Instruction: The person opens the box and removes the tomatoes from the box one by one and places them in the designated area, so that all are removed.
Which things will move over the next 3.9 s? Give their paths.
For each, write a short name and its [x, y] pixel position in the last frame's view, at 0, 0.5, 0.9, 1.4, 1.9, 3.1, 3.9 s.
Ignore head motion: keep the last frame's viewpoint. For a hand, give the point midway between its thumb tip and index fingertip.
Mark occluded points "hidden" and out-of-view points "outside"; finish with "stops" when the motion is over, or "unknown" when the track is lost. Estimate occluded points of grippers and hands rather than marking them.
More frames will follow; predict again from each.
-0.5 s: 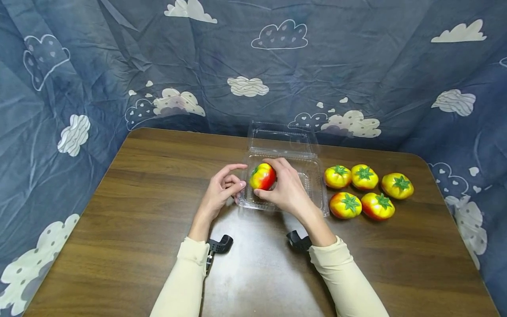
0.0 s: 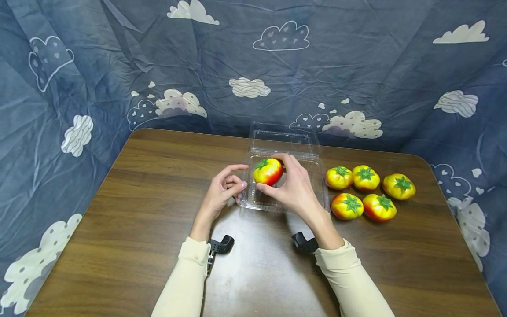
red and yellow tomato: [269, 172] [279, 167] [300, 176] [327, 179] [355, 174] [434, 201] [415, 212]
right hand: [272, 172] [281, 167] [302, 174] [330, 176] [354, 171] [434, 195] [415, 206]

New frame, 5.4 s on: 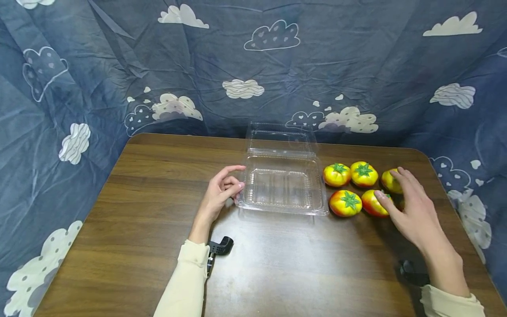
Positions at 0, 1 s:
right hand: [390, 181] [361, 190]

